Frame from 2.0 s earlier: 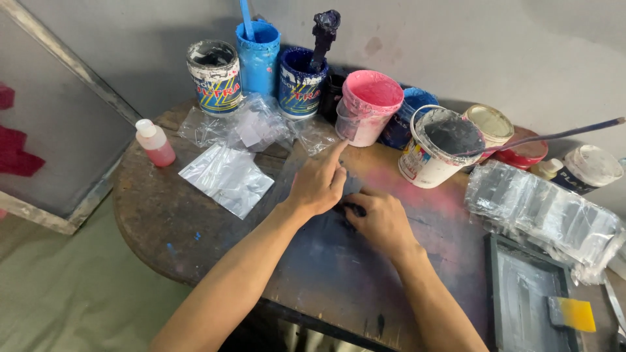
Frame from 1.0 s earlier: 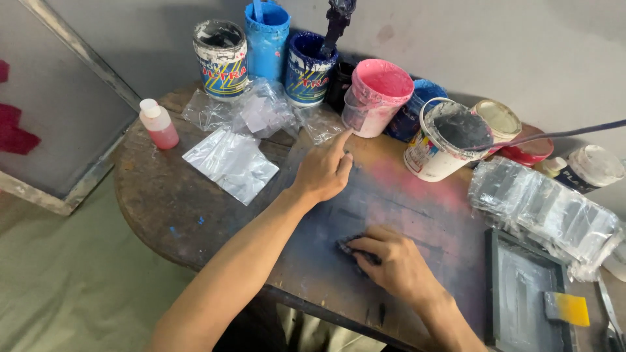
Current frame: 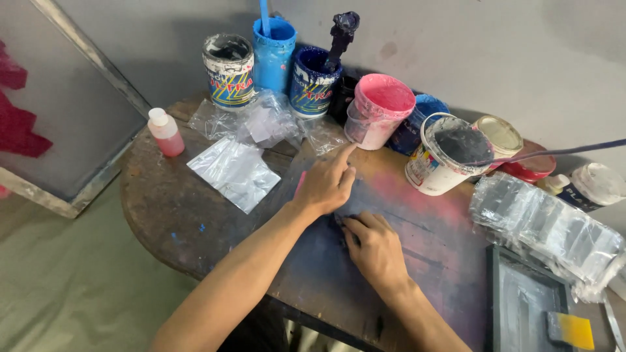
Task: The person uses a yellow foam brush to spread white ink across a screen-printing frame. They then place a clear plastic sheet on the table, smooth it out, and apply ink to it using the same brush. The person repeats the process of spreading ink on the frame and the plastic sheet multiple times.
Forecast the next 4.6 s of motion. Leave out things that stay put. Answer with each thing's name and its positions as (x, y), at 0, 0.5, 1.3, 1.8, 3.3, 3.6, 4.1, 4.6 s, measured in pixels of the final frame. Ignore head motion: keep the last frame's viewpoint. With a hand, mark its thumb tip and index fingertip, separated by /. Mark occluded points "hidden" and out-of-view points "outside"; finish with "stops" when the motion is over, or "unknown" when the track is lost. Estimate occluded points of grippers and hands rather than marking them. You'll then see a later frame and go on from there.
dark cloth rag: (341, 223) (356, 176) (359, 222) (364, 244) outside (617, 333) stops
left hand: (350, 169)/(356, 143) (343, 160)/(347, 141) (346, 160)/(350, 145) (346, 161)/(350, 146) (528, 264)/(517, 254) (503, 273)/(494, 272) (333, 196)/(324, 188) (233, 189)/(231, 182)
right hand: (347, 228)/(344, 221) (358, 178)/(359, 175) (359, 222)/(357, 216) (369, 245)/(365, 238) outside outside (348, 191)/(353, 189) (260, 174)/(254, 174)

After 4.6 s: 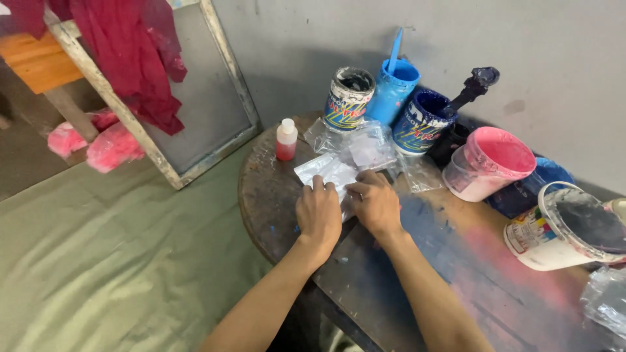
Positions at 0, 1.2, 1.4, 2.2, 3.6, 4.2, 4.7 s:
clear plastic sheet: (342, 188) (393, 205) (412, 226) (475, 281) (500, 308) (491, 309) (488, 311)
clear plastic sheet: hidden hidden hidden hidden (393, 249) (416, 272) (441, 240)
left hand: (327, 200)/(327, 193) (344, 193)/(349, 196) (349, 195)/(354, 199) (420, 235)/(433, 222) (495, 281)/(489, 277) (496, 279)/(477, 268) (442, 228)/(433, 223)
right hand: (353, 193)/(347, 191) (422, 211)/(422, 201) (456, 246)/(451, 236) (539, 331)/(532, 315) (544, 321)/(571, 302) (537, 325)/(542, 317) outside/(576, 337)

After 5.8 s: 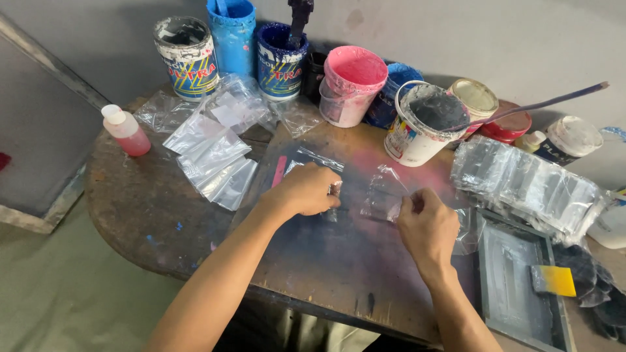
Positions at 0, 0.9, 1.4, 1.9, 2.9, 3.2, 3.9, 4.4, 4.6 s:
small dark screen-printing frame: (523, 281) (523, 281) (523, 281) (523, 281) (523, 281) (528, 280) (464, 243) (448, 231) (447, 232)
yellow foam brush (squeegee): (554, 280) (554, 280) (554, 280) (554, 280) (553, 276) (550, 278) (489, 238) (473, 227) (473, 227)
clear plastic sheet: (406, 207) (388, 223) (376, 219) (378, 216) (340, 205) stops
clear plastic sheet: (315, 171) (273, 146) stops
left hand: (335, 202)/(331, 200) (288, 168)/(257, 170) (353, 219)/(346, 203) (365, 229)/(346, 197) (482, 264)/(467, 254) (502, 262)/(479, 233) (428, 224)/(419, 201) (411, 212)/(403, 190) (411, 212)/(404, 191)
right hand: (408, 203)/(413, 204) (345, 216)/(382, 205) (369, 224)/(403, 201) (388, 232)/(415, 217) (588, 271)/(581, 254) (583, 282)/(579, 279) (511, 244)/(509, 238) (492, 232)/(489, 226) (491, 233)/(490, 227)

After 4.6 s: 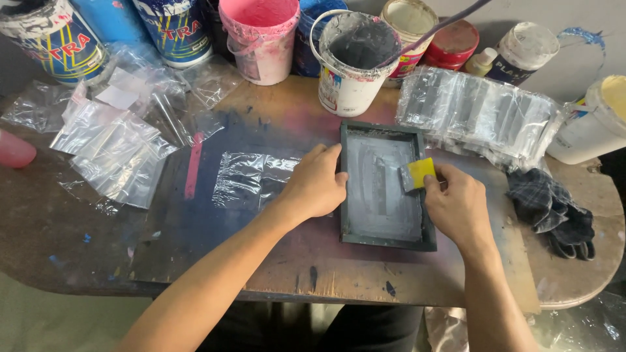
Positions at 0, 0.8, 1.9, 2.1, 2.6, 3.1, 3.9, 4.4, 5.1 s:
yellow foam brush (squeegee): (418, 174) (417, 176) (381, 151) (380, 157) (378, 205) (394, 167) (377, 207) (381, 161) (371, 215)
left hand: (342, 172)/(335, 149) (341, 177)/(340, 143) (344, 183)/(342, 147) (345, 184)/(343, 148) stops
right hand: (432, 179)/(433, 171) (420, 178)/(433, 171) (393, 151)/(392, 146) (390, 155)/(389, 155) (396, 203)/(385, 203) (403, 168)/(400, 162) (391, 205)/(383, 206) (390, 164)/(389, 161) (379, 211)/(375, 215)

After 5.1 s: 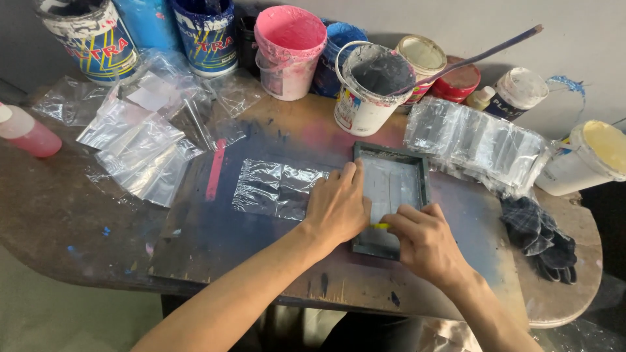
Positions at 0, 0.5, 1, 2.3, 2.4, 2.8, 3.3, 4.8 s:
yellow foam brush (squeegee): (381, 226) (397, 172) (392, 201) (380, 196) (383, 213) (395, 206) (392, 183) (386, 238)
right hand: (388, 223)/(384, 227) (406, 172)/(404, 171) (400, 203)/(396, 202) (389, 195)/(384, 198) (391, 211)/(386, 215) (402, 211)/(399, 210) (404, 183)/(398, 184) (406, 237)/(391, 239)

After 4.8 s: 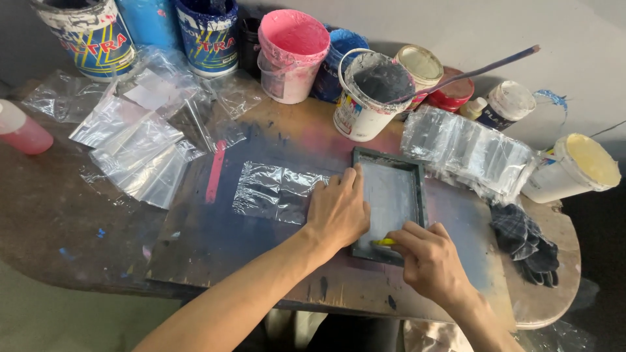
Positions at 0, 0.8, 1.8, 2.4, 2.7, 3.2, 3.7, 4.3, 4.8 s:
small dark screen-printing frame: (389, 207) (390, 210) (389, 205) (393, 205) (395, 205) (395, 201) (363, 202) (358, 204) (345, 204)
yellow foam brush (squeegee): (385, 242) (420, 224) (421, 224) (425, 225) (427, 227) (429, 226) (396, 221) (389, 220) (377, 221)
left hand: (363, 202)/(357, 162) (367, 204)/(358, 164) (338, 197)/(340, 183) (335, 206)/(336, 192) (338, 208)/(339, 190) (327, 189)/(330, 182) (331, 194)/(322, 181) (326, 197)/(316, 182) (312, 197)/(304, 183)
right hand: (404, 241)/(390, 243) (425, 222)/(437, 209) (425, 245)/(430, 232) (429, 247)/(432, 230) (429, 248)/(435, 230) (432, 249)/(435, 233) (399, 244)/(404, 229) (392, 241)/(395, 228) (380, 243)/(381, 239)

